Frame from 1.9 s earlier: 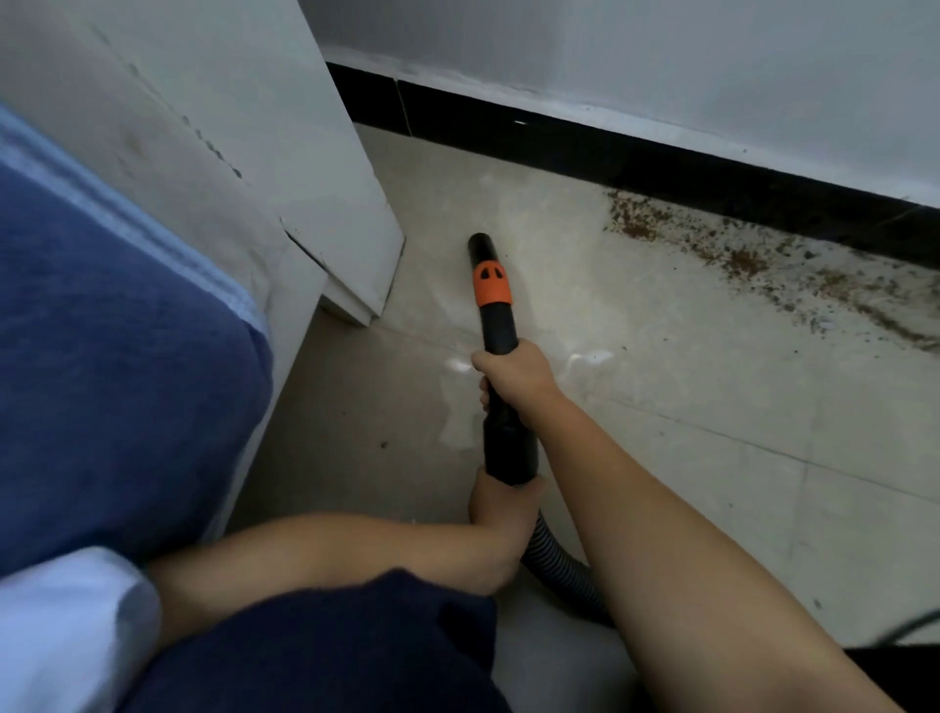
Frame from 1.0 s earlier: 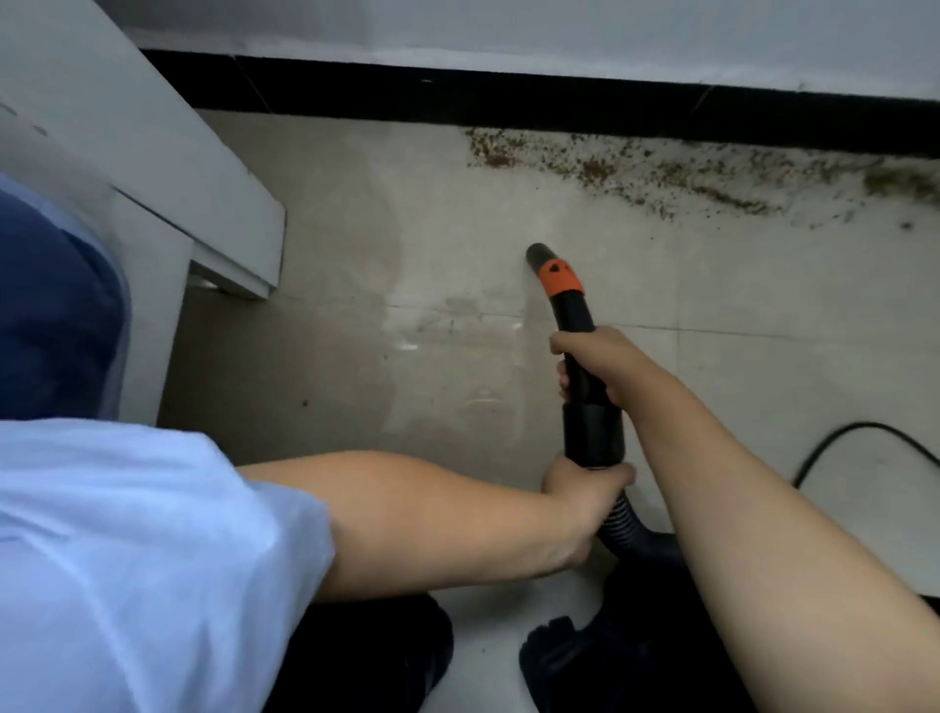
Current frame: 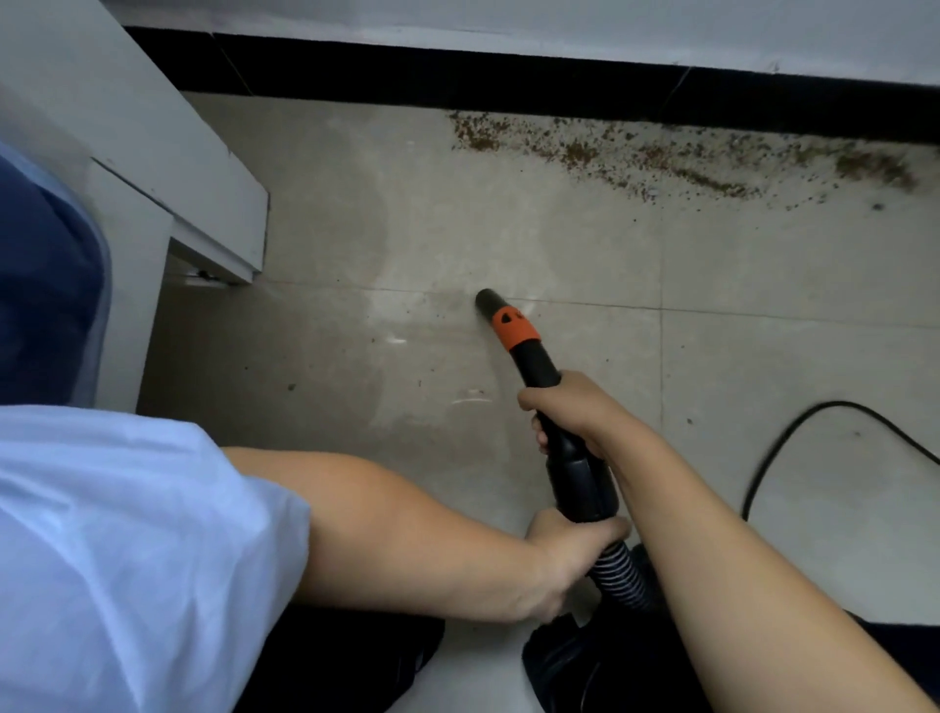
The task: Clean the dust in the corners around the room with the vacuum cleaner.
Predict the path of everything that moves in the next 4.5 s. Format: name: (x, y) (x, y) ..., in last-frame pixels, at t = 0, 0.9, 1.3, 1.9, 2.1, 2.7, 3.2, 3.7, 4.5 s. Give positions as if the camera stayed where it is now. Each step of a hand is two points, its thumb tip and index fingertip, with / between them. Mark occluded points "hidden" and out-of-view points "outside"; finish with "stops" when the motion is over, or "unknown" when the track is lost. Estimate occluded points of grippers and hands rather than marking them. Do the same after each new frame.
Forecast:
black vacuum hose with orange-collared nozzle: (546, 394) (649, 297) (594, 264) (615, 252) (638, 236) (484, 238) (574, 222) (509, 227) (538, 201)
left hand: (625, 520)/(609, 521) (630, 426)/(620, 410) (610, 386)/(593, 372) (594, 375)/(580, 356) (623, 364)/(610, 348) (523, 359)/(511, 348) (563, 345)/(550, 331) (530, 346)/(518, 338) (527, 320)/(518, 307)
right hand: (524, 408)/(531, 402) (615, 305)/(626, 305) (565, 277)/(575, 275) (580, 262)/(590, 261) (603, 249)/(611, 250) (460, 257)/(467, 253) (543, 232)/(552, 231) (482, 238)/(492, 236) (509, 212)/(518, 211)

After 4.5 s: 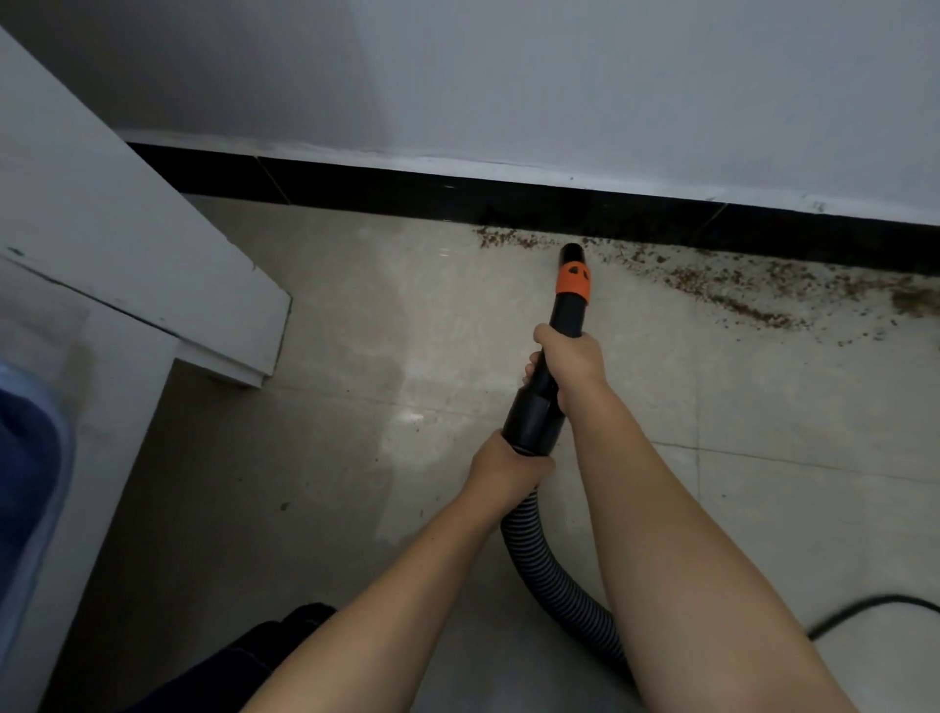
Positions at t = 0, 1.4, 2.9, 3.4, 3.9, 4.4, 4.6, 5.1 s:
black vacuum hose with orange-collared nozzle: (562, 334) (546, 314) (700, 432) (798, 443) (855, 435) (741, 408) (751, 401) (812, 395)
left hand: (545, 463)/(536, 442) (541, 440)/(532, 427) (716, 601)/(700, 575) (829, 616)/(791, 585) (850, 597)/(814, 567) (758, 561)/(726, 534) (759, 553)/(732, 528) (810, 547)/(788, 523)
right hand: (531, 342)/(541, 341) (514, 322)/(525, 322) (659, 438)/(670, 440) (759, 449)/(763, 448) (810, 438)/(826, 440) (712, 417)/(723, 414) (721, 410)/(731, 408) (767, 399)/(780, 401)

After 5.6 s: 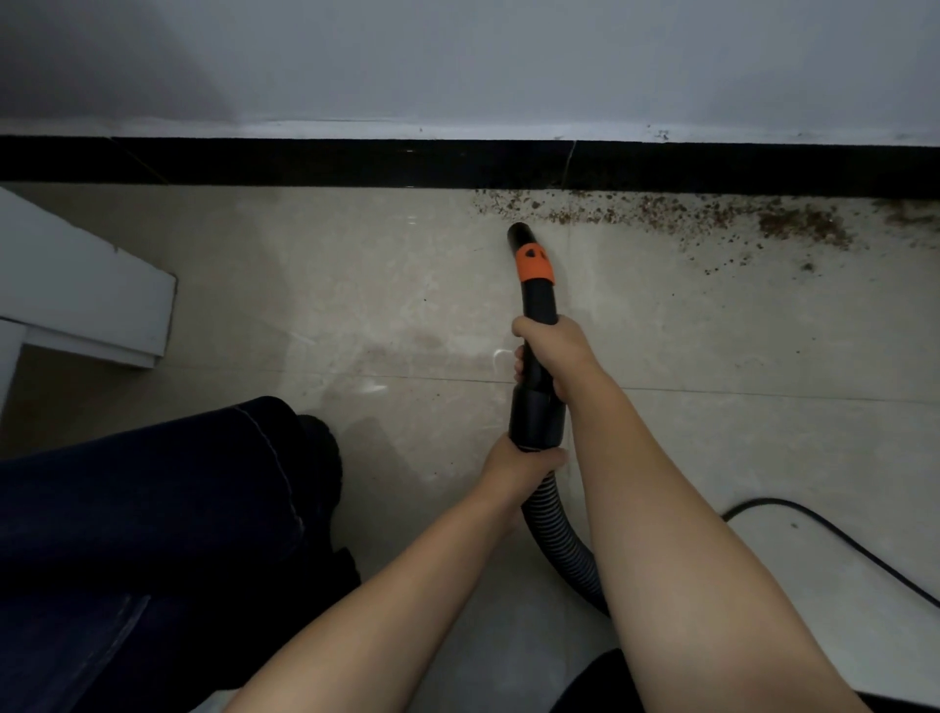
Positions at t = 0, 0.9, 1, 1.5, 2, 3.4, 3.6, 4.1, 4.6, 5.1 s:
black vacuum hose with orange-collared nozzle: (539, 320) (516, 318) (502, 315) (611, 302) (504, 307) (571, 280) (537, 288) (482, 282) (537, 272) (490, 273)
left hand: (570, 459)/(558, 440) (553, 447)/(538, 432) (540, 443)/(526, 428) (595, 429)/(584, 408) (535, 432)/(524, 418) (565, 407)/(553, 395) (550, 414)/(540, 402) (515, 407)/(507, 396) (529, 397)/(524, 384) (510, 399)/(501, 392)
right hand: (512, 335)/(520, 332) (489, 331)/(498, 328) (476, 329)/(484, 326) (578, 306)/(586, 307) (479, 319)/(487, 316) (538, 288)/(548, 286) (509, 299)/(517, 295) (456, 298)/(464, 295) (507, 280)/(515, 279) (463, 285)/(470, 284)

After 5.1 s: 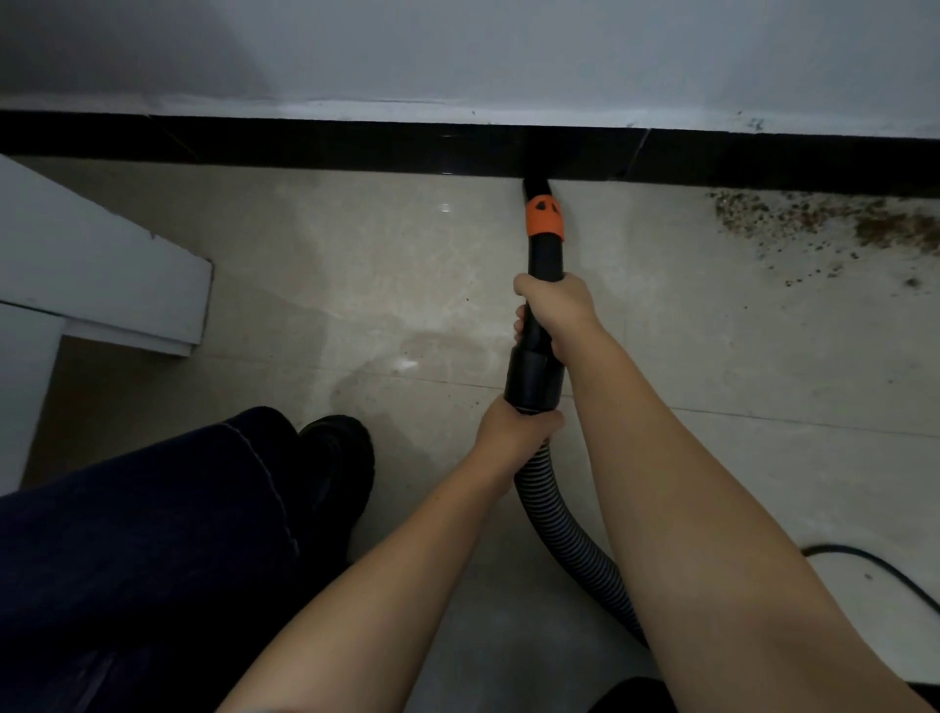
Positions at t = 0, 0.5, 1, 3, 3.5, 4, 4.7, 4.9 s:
black vacuum hose with orange-collared nozzle: (545, 279) (569, 291) (664, 329) outside outside outside outside outside
left hand: (559, 419)/(548, 408) (589, 433)/(575, 419) (674, 481)/(654, 464) outside/(919, 689) outside outside/(886, 628) outside/(930, 584) outside/(939, 567)
right hand: (514, 292)/(522, 289) (536, 307)/(546, 305) (625, 344)/(634, 341) outside (936, 585)/outside (894, 472)/(912, 481) (924, 422)/outside (936, 410)/outside

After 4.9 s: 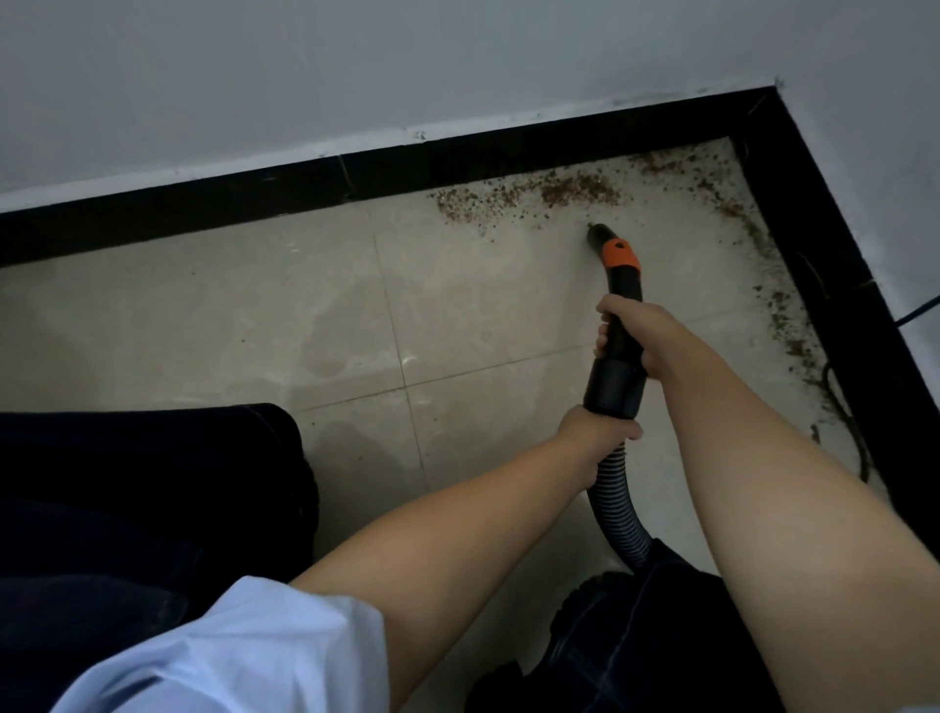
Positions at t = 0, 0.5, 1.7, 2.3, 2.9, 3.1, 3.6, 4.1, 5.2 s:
black vacuum hose with orange-collared nozzle: (626, 304) (520, 316) (528, 302) (551, 279) (463, 289) (498, 278) (551, 257) (479, 278) (510, 254)
left hand: (642, 437)/(627, 425) (576, 432)/(564, 426) (583, 418)/(566, 410) (567, 400)/(553, 387) (518, 399)/(504, 393) (527, 391)/(509, 382) (567, 373)/(552, 366) (533, 384)/(517, 379) (550, 370)/(538, 365)
right hand: (591, 313)/(601, 320) (494, 330)/(503, 328) (502, 317)/(510, 314) (523, 290)/(533, 288) (441, 305)/(448, 300) (473, 291)/(481, 288) (522, 267)/(531, 267) (457, 293)/(464, 290) (485, 267)/(493, 266)

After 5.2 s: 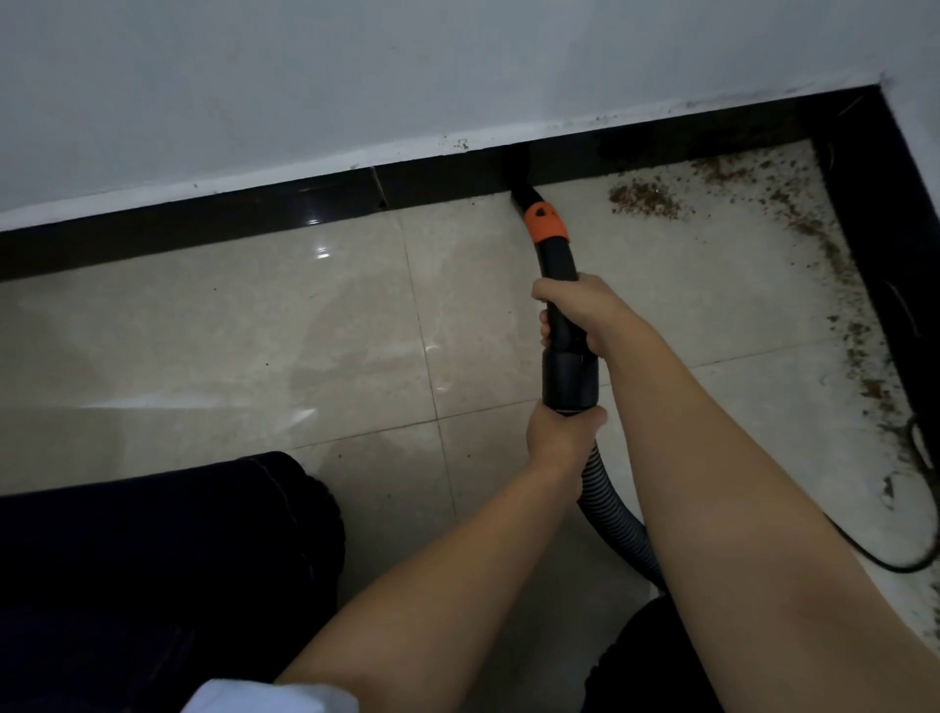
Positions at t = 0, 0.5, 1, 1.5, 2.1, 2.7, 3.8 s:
black vacuum hose with orange-collared nozzle: (561, 285) (501, 305) (632, 341) (749, 346) (637, 315) (725, 304) (656, 318)
left hand: (601, 418)/(585, 406) (565, 430)/(552, 423) (671, 481)/(645, 462) (732, 486)/(726, 472) (672, 453)/(662, 444) (714, 437)/(698, 429) (688, 449)/(666, 437)
right hand: (532, 299)/(542, 298) (474, 326)/(481, 323) (604, 355)/(614, 355) (715, 343)/(722, 344) (609, 323)/(616, 319) (688, 306)/(698, 308) (630, 328)/(637, 324)

